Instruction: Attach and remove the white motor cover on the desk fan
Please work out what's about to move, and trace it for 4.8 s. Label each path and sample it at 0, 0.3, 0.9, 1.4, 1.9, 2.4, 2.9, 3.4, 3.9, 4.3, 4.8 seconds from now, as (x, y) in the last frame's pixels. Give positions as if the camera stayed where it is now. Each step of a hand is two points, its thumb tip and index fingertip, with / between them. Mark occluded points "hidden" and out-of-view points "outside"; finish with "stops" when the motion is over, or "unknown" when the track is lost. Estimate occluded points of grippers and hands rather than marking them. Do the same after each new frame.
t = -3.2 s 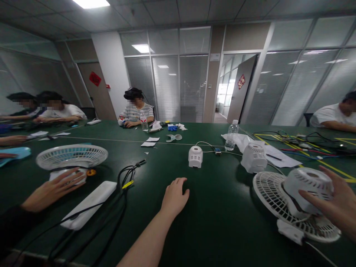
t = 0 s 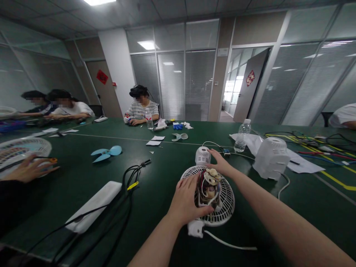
white vented motor cover: (203, 156) (203, 155) (234, 148) (212, 176) (214, 180) stops
left hand: (212, 208)/(201, 173) (212, 205)/(202, 172) (212, 204)/(202, 172) (210, 201)/(200, 173) (210, 196)/(197, 170) (208, 192)/(198, 168) (207, 195)/(199, 172) (207, 198)/(199, 170) stops
right hand: (207, 165)/(207, 150) (206, 162)/(206, 150) (240, 158)/(247, 145) (231, 187)/(230, 170) (229, 194)/(227, 177) (226, 194)/(224, 174) (223, 196)/(225, 170) (222, 198)/(224, 170) (221, 198)/(224, 171) (222, 198)/(220, 175) (223, 199)/(220, 177)

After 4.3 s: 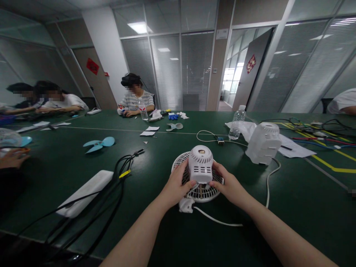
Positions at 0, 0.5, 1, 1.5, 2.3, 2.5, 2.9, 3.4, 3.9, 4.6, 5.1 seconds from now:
right hand: (210, 181)/(209, 160) (210, 183)/(208, 162) (211, 186)/(209, 160) (210, 182)/(209, 161) (210, 186)/(210, 160) (209, 183)/(214, 155) (209, 182)/(212, 154) (209, 184)/(214, 155) (207, 188)/(211, 157) (223, 173)/(219, 155) (217, 176)/(216, 157)

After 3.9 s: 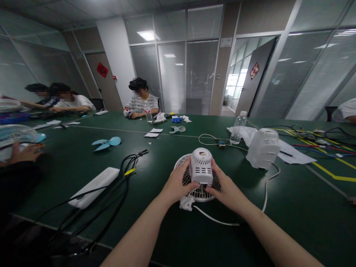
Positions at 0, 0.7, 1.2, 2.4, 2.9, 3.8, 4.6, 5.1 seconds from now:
white desk fan with motor and grille: (200, 183) (198, 179) (198, 180) (199, 182) (199, 182) (200, 180) (203, 182) (248, 205)
white vented motor cover: (201, 166) (206, 164) (207, 164) (196, 166) (202, 165) (205, 165) (206, 166) (258, 190)
left hand: (196, 182)/(190, 157) (191, 177)/(191, 160) (192, 178)/(191, 161) (194, 180)/(186, 159) (194, 183)/(190, 161) (193, 185)/(192, 162) (178, 170)/(175, 156) (184, 182)/(183, 169)
right hand: (207, 187)/(211, 158) (222, 174)/(219, 157) (216, 176)/(216, 158) (216, 176)/(214, 162) (210, 184)/(213, 158) (216, 175)/(215, 158) (211, 185)/(216, 156) (266, 213)/(265, 177)

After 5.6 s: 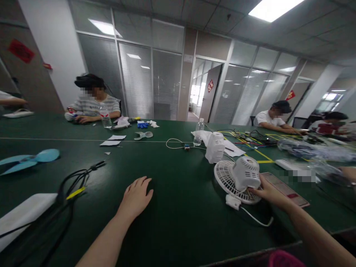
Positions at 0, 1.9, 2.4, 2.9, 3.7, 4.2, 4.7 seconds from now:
white desk fan with motor and grille: hidden (227, 177) (227, 177) (227, 177) (227, 177) (227, 177) (203, 179)
white vented motor cover: hidden hidden (214, 136) (215, 136) (164, 139) (160, 134) (160, 134)
white vented motor cover: (216, 142) (216, 142) (216, 142) (213, 143) (163, 148) (156, 137) (156, 137)
stack of white motor covers: (214, 154) (214, 154) (214, 154) (211, 151) (161, 160) (158, 148) (158, 148)

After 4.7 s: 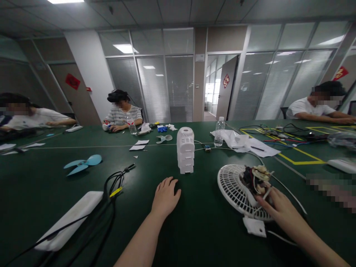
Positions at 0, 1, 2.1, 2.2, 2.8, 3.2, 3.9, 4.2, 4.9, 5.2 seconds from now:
white desk fan with motor and grille: (235, 185) (186, 186) (183, 180) (183, 180) (183, 180) stops
white vented motor cover: (186, 139) (186, 139) (178, 134) (179, 133) (184, 131) (188, 157) (186, 165) (185, 166) stops
left hand: (179, 189)/(178, 179) (167, 176)/(169, 172) (170, 175)/(167, 170) (170, 174)/(167, 170) (170, 175)/(167, 170) (170, 175)/(167, 170) (175, 171)/(172, 158) (183, 182)/(176, 160) (183, 185)/(178, 162) (183, 186)/(177, 161)

